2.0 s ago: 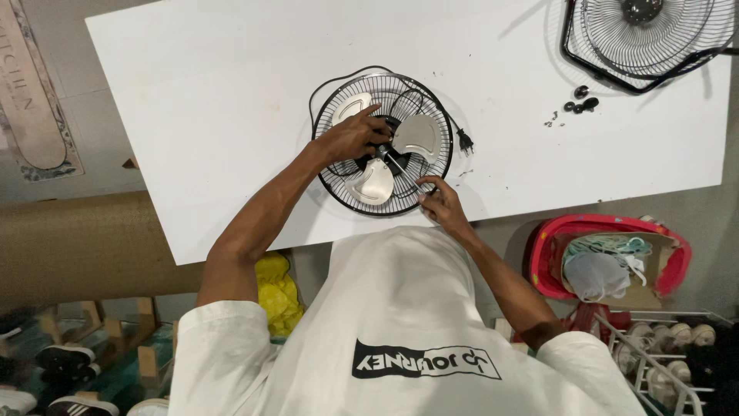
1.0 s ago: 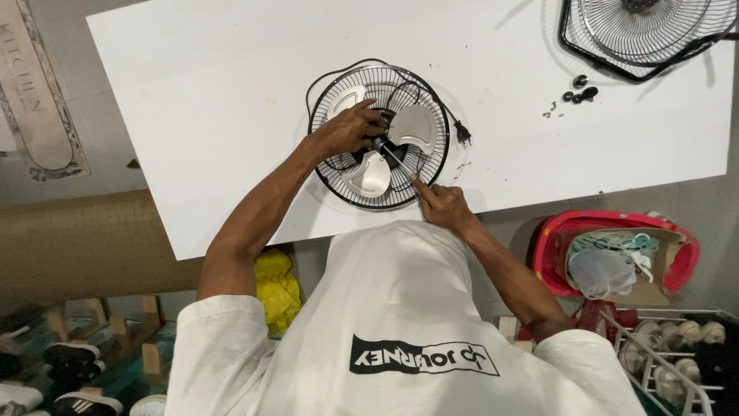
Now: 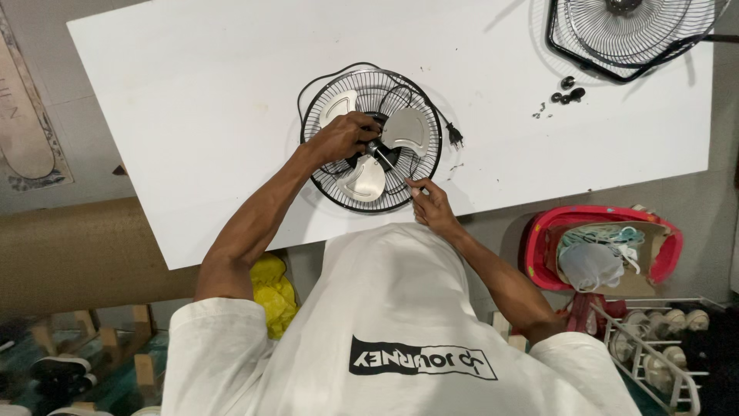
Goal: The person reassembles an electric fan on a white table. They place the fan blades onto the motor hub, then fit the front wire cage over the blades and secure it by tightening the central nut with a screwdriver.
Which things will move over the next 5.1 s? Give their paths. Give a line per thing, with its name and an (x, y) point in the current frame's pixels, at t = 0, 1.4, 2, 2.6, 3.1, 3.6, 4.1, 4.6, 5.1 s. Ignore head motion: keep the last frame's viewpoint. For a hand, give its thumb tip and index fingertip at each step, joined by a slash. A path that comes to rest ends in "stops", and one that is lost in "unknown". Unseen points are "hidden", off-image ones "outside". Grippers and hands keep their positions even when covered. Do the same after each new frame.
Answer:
screwdriver with purple handle: (405, 181) (402, 178) (401, 180) (403, 180) (401, 178) (401, 181) (401, 181) (404, 184) (425, 175)
left hand: (361, 151)/(376, 139) (368, 149)/(379, 138) (368, 150)/(380, 138) (367, 152)/(379, 138) (367, 152)/(380, 137) (365, 152)/(378, 138) (366, 152)/(378, 139) (360, 154)/(374, 140) (365, 155)/(366, 122)
right hand: (414, 191)/(403, 184) (413, 196)/(403, 177) (410, 197)/(402, 176) (414, 198)/(410, 185) (414, 196)/(404, 178) (411, 194)/(404, 181) (412, 199)/(403, 177) (414, 201)/(409, 183) (432, 187)/(434, 179)

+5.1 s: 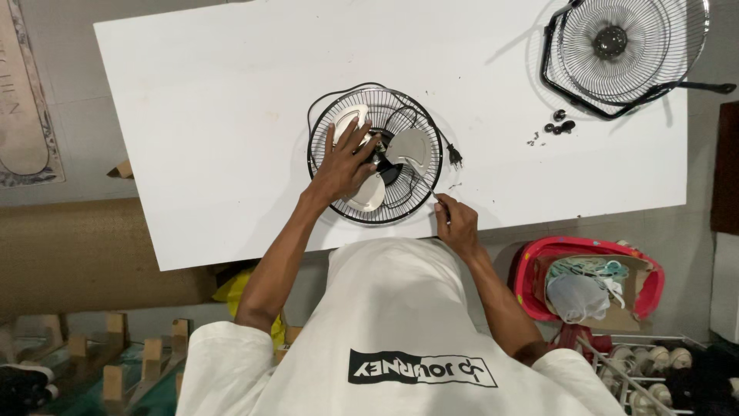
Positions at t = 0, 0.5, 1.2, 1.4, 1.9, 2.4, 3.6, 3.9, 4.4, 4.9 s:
screwdriver with purple handle: (432, 192) (420, 178) (433, 160) (431, 149) (418, 149) (415, 156) (430, 142) (472, 125) (498, 114) (495, 107)
left hand: (375, 168)/(379, 137) (391, 181)/(377, 153) (362, 179)/(343, 164) (365, 179)/(353, 171) (350, 160)/(359, 162) (348, 159)/(356, 166) (345, 160)/(351, 160) (342, 162)/(330, 157) (344, 167)/(314, 162) (353, 171)/(324, 168)
right hand: (437, 204)/(439, 196) (426, 190)/(422, 187) (430, 168)/(433, 167) (425, 156)/(435, 140) (412, 163)/(415, 163) (410, 168)/(418, 178) (427, 152)/(424, 157) (471, 138)/(467, 135) (495, 130)/(500, 124) (493, 125)/(498, 116)

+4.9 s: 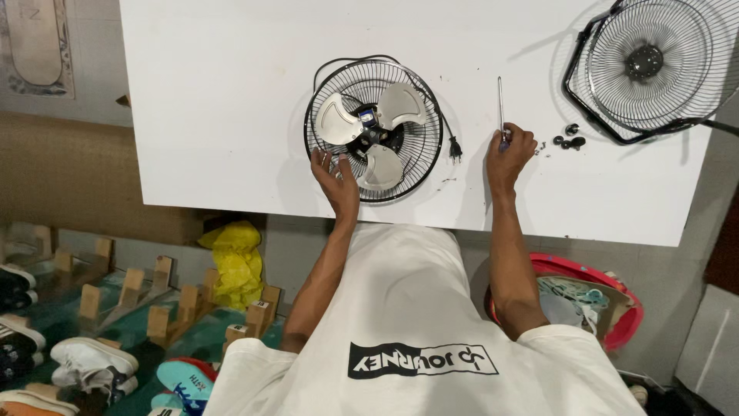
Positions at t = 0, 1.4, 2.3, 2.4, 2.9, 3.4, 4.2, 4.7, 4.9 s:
three-blade silver fan propeller: (372, 134) (380, 125) (379, 127) (378, 127) (381, 129) (384, 129) (389, 122) stops
left hand: (344, 159)/(316, 149) (360, 127)/(364, 126) (361, 130)/(371, 132) (361, 129)/(370, 131) (363, 130)/(372, 131) (358, 129)/(369, 132) (346, 153)/(329, 118) (355, 178)/(357, 179) (366, 182)/(362, 199)
right hand: (498, 135)/(504, 127) (391, 136)/(394, 132) (389, 138)/(390, 137) (388, 138)/(390, 137) (389, 139)/(392, 141) (391, 142)/(394, 139) (419, 139)/(431, 125) (418, 141)/(434, 122) (408, 145)/(422, 124)

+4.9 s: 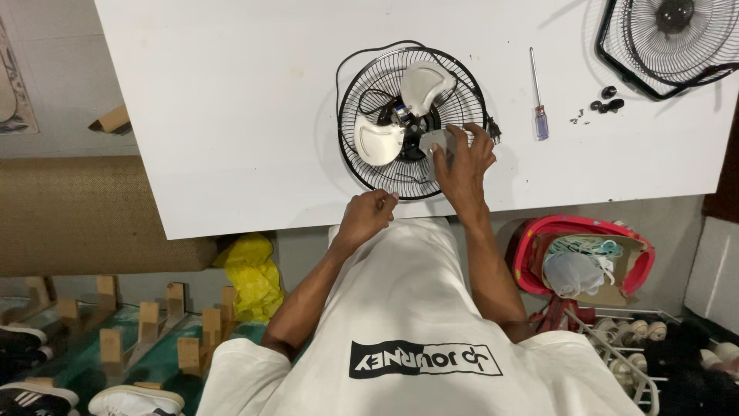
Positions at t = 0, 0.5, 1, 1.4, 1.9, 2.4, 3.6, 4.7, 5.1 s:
left hand: (398, 195)/(393, 211) (377, 159)/(378, 151) (371, 144)/(370, 134) (385, 166)/(383, 162) (417, 186)/(413, 172) (409, 190)/(412, 171) (328, 154)/(328, 139) (382, 163)/(362, 127) (396, 149)/(371, 106)
right hand: (436, 149)/(450, 127) (443, 157)/(444, 149) (446, 164)/(449, 159) (456, 155)/(459, 147) (441, 173)/(447, 155) (445, 140)/(457, 117) (405, 176)/(401, 163) (431, 159)/(455, 123) (414, 168)/(435, 131)

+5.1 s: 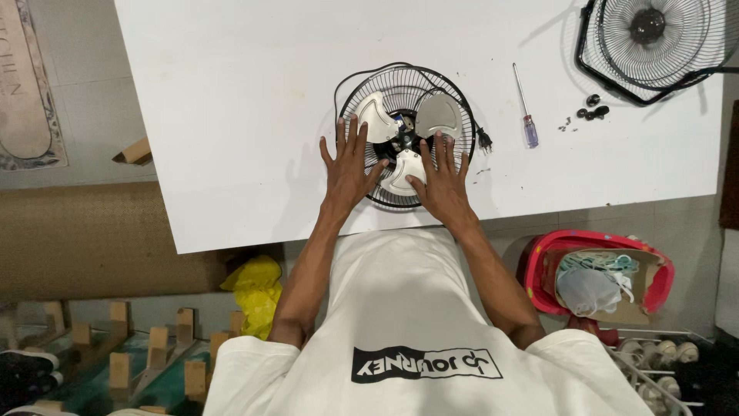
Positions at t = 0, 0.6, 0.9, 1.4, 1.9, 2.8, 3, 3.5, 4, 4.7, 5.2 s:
three-blade silver fan propeller: (406, 139) (407, 138) (408, 138) (408, 140) (408, 141) (409, 141) (409, 141) (407, 140) (410, 140) (459, 120) (459, 120)
left hand: (388, 161)/(362, 124) (374, 153)/(348, 123) (360, 147)/(354, 143) (345, 130)/(368, 126) (339, 130)/(368, 127) (338, 130)/(370, 127) (340, 131)/(369, 129) (339, 131)/(373, 129) (343, 135)/(371, 132) (399, 160)/(397, 138) (429, 150)/(428, 127)
right hand: (406, 178)/(423, 142) (417, 168)/(436, 141) (426, 153)/(425, 147) (441, 137)/(413, 142) (446, 137)/(415, 142) (449, 136)/(412, 140) (450, 136)/(413, 140) (449, 137)/(413, 141) (451, 139)/(415, 142) (522, 160)/(480, 153) (561, 169)/(519, 158)

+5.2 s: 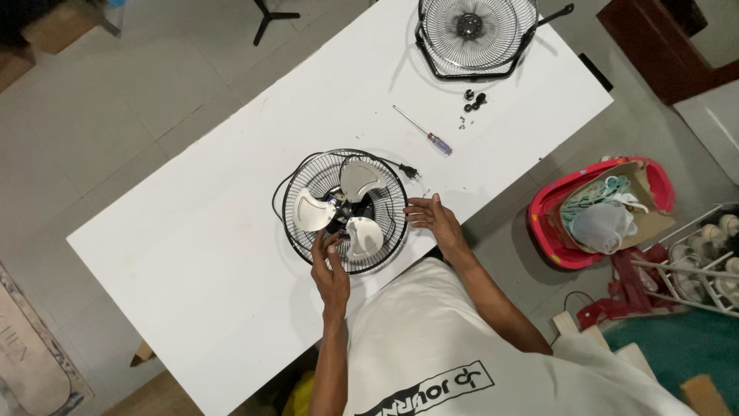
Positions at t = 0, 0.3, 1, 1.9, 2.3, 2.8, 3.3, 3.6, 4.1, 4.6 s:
black wire fan cage with stand: (471, 24) (471, 24) (471, 24) (471, 24) (471, 24) (471, 24) (471, 24) (471, 24) (471, 24) (444, 50)
left hand: (330, 247)/(322, 229) (333, 234)/(325, 217) (360, 210)/(354, 193) (432, 131)/(425, 123) (428, 124)/(421, 117) (417, 131)/(413, 126) (417, 115)/(415, 111) (423, 91)/(420, 87) (422, 70)/(408, 74) (418, 72)/(406, 80)
right hand: (438, 194)/(410, 201) (447, 186)/(418, 192) (466, 166)/(435, 174) (528, 113)/(499, 118) (524, 107)/(501, 112) (519, 103)/(500, 107) (524, 70)/(506, 76) (540, 21)/(518, 30) outside outside

